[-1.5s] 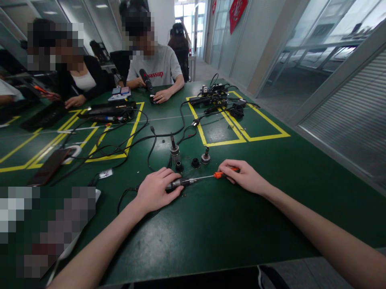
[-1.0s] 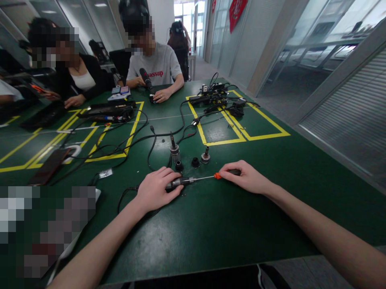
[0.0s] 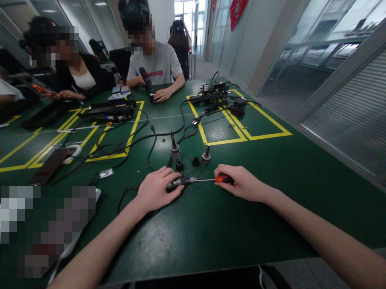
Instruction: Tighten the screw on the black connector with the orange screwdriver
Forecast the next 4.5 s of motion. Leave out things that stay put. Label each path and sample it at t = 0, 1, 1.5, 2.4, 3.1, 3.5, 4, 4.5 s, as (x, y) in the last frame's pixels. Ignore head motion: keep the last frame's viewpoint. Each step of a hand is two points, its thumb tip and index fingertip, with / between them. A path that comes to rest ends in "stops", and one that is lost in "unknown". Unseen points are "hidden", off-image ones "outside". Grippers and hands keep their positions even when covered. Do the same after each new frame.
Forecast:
left hand: (181, 185)/(181, 179) (181, 185)/(181, 178) (181, 185)/(182, 178) (182, 185)/(184, 176) (185, 184)/(185, 176) (185, 184)/(185, 177) (185, 185)/(192, 176) (185, 186)/(193, 179)
right hand: (216, 183)/(216, 182) (210, 177)/(208, 182) (210, 175)/(210, 182) (211, 173)/(209, 179) (208, 177)/(205, 181) (207, 175)/(203, 178) (208, 173)/(204, 179) (213, 179)/(212, 174)

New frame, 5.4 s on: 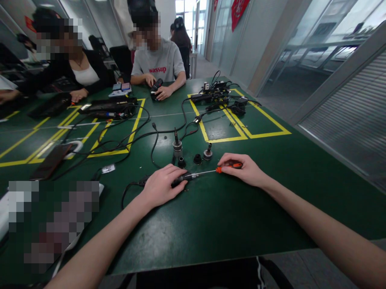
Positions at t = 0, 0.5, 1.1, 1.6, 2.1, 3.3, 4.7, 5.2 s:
right hand: (219, 169)/(218, 169) (221, 164)/(218, 169) (220, 169)/(219, 166) (223, 163)/(220, 166) (222, 161)/(220, 167) (221, 166)/(218, 163) (221, 162)/(218, 167) (221, 162)/(218, 166)

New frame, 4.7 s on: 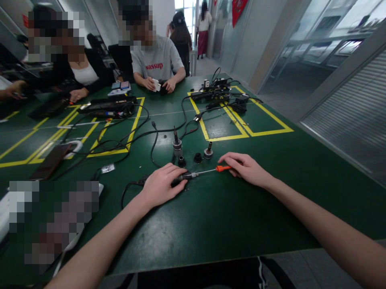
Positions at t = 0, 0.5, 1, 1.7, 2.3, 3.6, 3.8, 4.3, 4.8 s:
right hand: (222, 160)/(218, 165) (221, 160)/(218, 165) (222, 165)/(218, 162) (220, 161)/(218, 169) (219, 167)/(217, 164) (220, 166)/(217, 167) (218, 167)/(217, 168) (220, 163)/(218, 168) (219, 163)/(220, 174)

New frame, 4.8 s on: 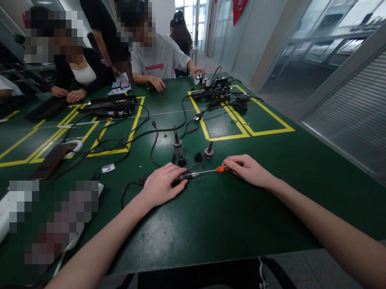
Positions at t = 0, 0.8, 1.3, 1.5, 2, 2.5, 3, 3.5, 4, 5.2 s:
right hand: (220, 162)/(221, 173) (222, 164)/(220, 165) (222, 160)/(222, 170) (222, 163)/(220, 164) (222, 168)/(219, 160) (222, 165)/(218, 158) (222, 163)/(219, 166) (221, 163)/(220, 168) (222, 164)/(220, 168) (222, 164)/(218, 162)

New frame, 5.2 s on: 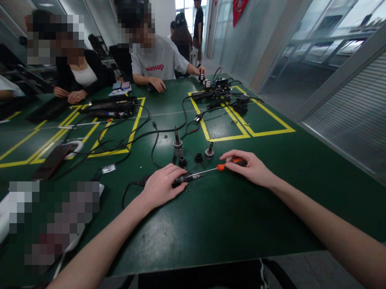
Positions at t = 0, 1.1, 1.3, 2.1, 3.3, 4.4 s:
right hand: (222, 165)/(218, 163) (222, 163)/(218, 169) (223, 167)/(218, 163) (222, 168)/(219, 163) (224, 167)/(218, 153) (224, 161)/(216, 158)

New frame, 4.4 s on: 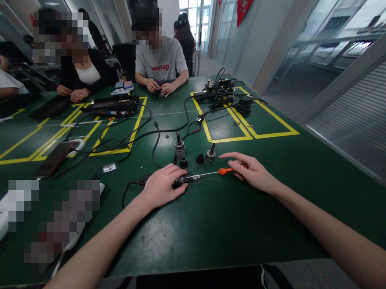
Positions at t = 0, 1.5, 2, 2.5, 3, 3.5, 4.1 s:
right hand: (226, 162)/(217, 159) (222, 170)/(218, 170) (224, 165)/(218, 168) (222, 170)/(217, 163) (223, 169)/(217, 162) (224, 164)/(218, 165) (223, 164)/(219, 163)

